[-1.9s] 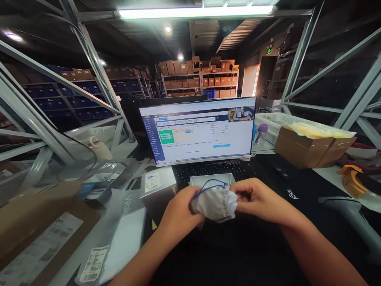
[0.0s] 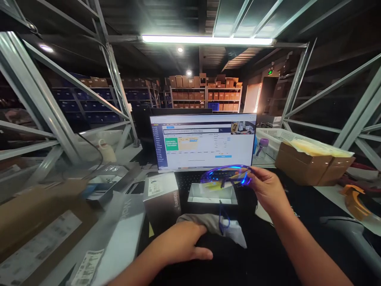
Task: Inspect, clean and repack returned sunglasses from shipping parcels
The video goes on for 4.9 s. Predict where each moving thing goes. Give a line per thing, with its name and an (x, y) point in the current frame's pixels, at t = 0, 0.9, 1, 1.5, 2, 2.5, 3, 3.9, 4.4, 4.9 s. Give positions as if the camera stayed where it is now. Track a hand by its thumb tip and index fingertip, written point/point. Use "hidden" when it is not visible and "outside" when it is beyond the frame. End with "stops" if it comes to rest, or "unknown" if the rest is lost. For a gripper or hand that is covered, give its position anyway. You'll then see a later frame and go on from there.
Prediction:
grey drawstring pouch: (210, 224) (198, 222) stops
purple mirrored sunglasses: (225, 176) (210, 203) (210, 207) (199, 197) (153, 177) (179, 183) (196, 192) (206, 202) (202, 205) (195, 197)
white cleaning cloth: (263, 213) (263, 213) (263, 213) (263, 213) (263, 213) (263, 213) (263, 213) (263, 213) (263, 209) (243, 190)
small translucent protective sleeve: hidden hidden hidden (238, 215) (230, 190) hidden hidden hidden hidden hidden
left hand: (209, 260)/(206, 244) (202, 214)/(204, 198) (204, 215)/(207, 201) (183, 202)/(181, 189) (152, 184)/(141, 181) (175, 194)/(171, 187) (195, 202)/(191, 195) (194, 212)/(199, 192) (192, 215)/(199, 193) (188, 209)/(188, 182)
right hand: (246, 173)/(241, 168) (220, 200)/(219, 202) (220, 205)/(219, 208) (235, 201)/(236, 205) (225, 194)/(220, 193) (210, 236)/(216, 235) (222, 226)/(208, 208) (248, 206)/(243, 193) (273, 218)/(276, 224) (251, 181)/(256, 191)

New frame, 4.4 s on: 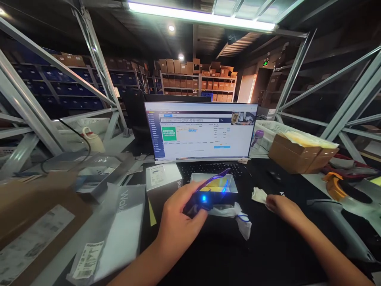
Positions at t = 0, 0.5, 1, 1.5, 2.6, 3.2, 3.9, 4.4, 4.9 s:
purple mirrored sunglasses: (211, 194) (202, 186) (199, 181) (212, 182) (212, 188) (195, 184) (187, 181) (193, 183) (211, 184)
white cleaning cloth: (260, 196) (248, 181) hidden hidden (235, 215) hidden hidden (231, 170) hidden
left hand: (200, 204)/(208, 183) (196, 198)/(194, 172) (197, 197)/(188, 170) (207, 204)/(201, 178) (204, 206)/(203, 178) (189, 196)/(184, 170) (179, 193)/(176, 165) (186, 197)/(185, 168) (201, 203)/(201, 178)
right hand: (268, 204)/(270, 209) (256, 171)/(259, 179) (204, 203)/(209, 205) (214, 189)/(235, 204) (207, 203)/(228, 217) (246, 159)/(248, 157) (215, 216)/(214, 221) (245, 162)/(242, 157) (201, 206)/(205, 208)

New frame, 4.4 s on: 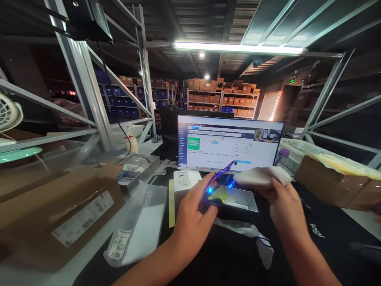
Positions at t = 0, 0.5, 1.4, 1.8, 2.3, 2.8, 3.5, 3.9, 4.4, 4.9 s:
purple mirrored sunglasses: (218, 189) (235, 193) (237, 200) (235, 198) (229, 195) (226, 205) (232, 214) (237, 224) (233, 211) (237, 217)
white cleaning cloth: (263, 177) (232, 203) (250, 195) (246, 201) (298, 176) (241, 211) (239, 227) (260, 239) (232, 224) (241, 233)
left hand: (210, 201)/(212, 174) (223, 210)/(226, 186) (223, 210)/(234, 190) (225, 211)/(233, 188) (216, 205)/(229, 185) (214, 206)/(224, 193) (229, 214)/(238, 211) (228, 218)/(240, 211) (229, 215)/(238, 213) (228, 214)/(238, 209)
right hand: (269, 178)/(265, 172) (225, 212)/(229, 215) (247, 194)/(251, 198) (239, 207)/(249, 210) (294, 175)/(302, 169) (245, 217)/(243, 219) (238, 228)/(256, 233) (257, 242)/(281, 234) (234, 224)/(253, 236) (240, 231)/(264, 237)

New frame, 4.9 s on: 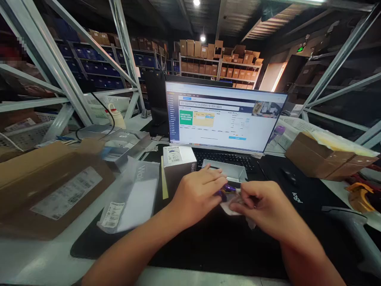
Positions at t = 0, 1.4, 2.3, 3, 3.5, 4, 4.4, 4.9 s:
purple mirrored sunglasses: (229, 191) (231, 202) (228, 182) (240, 171) (231, 164) (242, 180) (235, 164) (242, 181)
white cleaning cloth: (232, 205) (253, 217) (230, 190) (242, 189) (228, 179) (251, 169) (228, 176) (251, 167)
left hand: (220, 188)/(231, 184) (221, 195)/(233, 189) (212, 180)/(225, 159) (229, 194)/(233, 186) (221, 186)/(224, 180) (228, 191)/(228, 189) (221, 183)/(218, 177) (228, 192)/(228, 190)
right hand: (231, 203)/(255, 209) (246, 221)/(274, 215) (232, 183)/(251, 194) (233, 190)/(262, 197) (227, 178)/(246, 183) (253, 168)/(265, 175) (226, 180)/(249, 188) (254, 166)/(264, 173)

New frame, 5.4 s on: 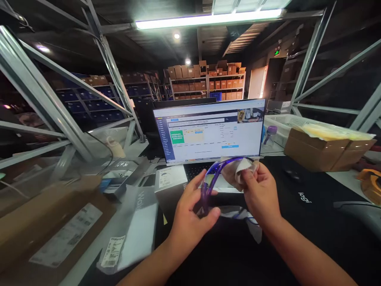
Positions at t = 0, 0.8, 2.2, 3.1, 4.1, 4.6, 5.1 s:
purple mirrored sunglasses: (215, 181) (203, 198) (205, 204) (208, 203) (198, 194) (197, 189) (213, 192)
white cleaning cloth: (239, 171) (229, 194) (209, 198) (212, 194) (223, 184) (223, 190) (253, 162)
left hand: (218, 206)/(217, 195) (198, 185)/(212, 196) (206, 191)/(217, 189) (209, 199)/(223, 199) (195, 186)/(208, 195) (201, 209)/(203, 194) (204, 209)/(203, 199)
right hand: (243, 167)/(251, 179) (236, 188)/(236, 191) (209, 206)/(213, 211) (211, 205)/(216, 208) (223, 183)/(226, 177) (220, 182)/(219, 185) (260, 156)/(262, 149)

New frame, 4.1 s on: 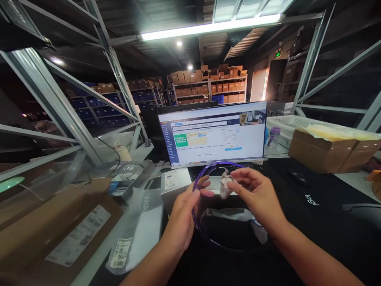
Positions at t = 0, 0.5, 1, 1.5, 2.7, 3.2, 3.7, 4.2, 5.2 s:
purple mirrored sunglasses: (202, 195) (202, 190) (217, 192) (223, 205) (227, 192) (209, 186) (227, 195) (224, 186) (233, 212)
white cleaning cloth: (226, 185) (227, 191) (255, 163) (229, 186) (291, 157) (213, 211) (236, 190) (221, 196) (241, 189)
left hand: (199, 187)/(212, 196) (206, 208)/(207, 194) (209, 209)/(207, 199) (220, 212)/(219, 205) (220, 207)/(219, 201) (213, 201)/(208, 201) (224, 209)/(222, 206) (226, 206)/(218, 202) (221, 212)/(224, 208)
right hand: (227, 184)/(230, 178) (224, 183)/(223, 186) (262, 157)/(265, 150) (241, 199)/(229, 200) (309, 149)/(310, 147) (222, 207)/(220, 225) (229, 196)/(254, 199) (215, 202)/(240, 213) (250, 191)/(271, 201)

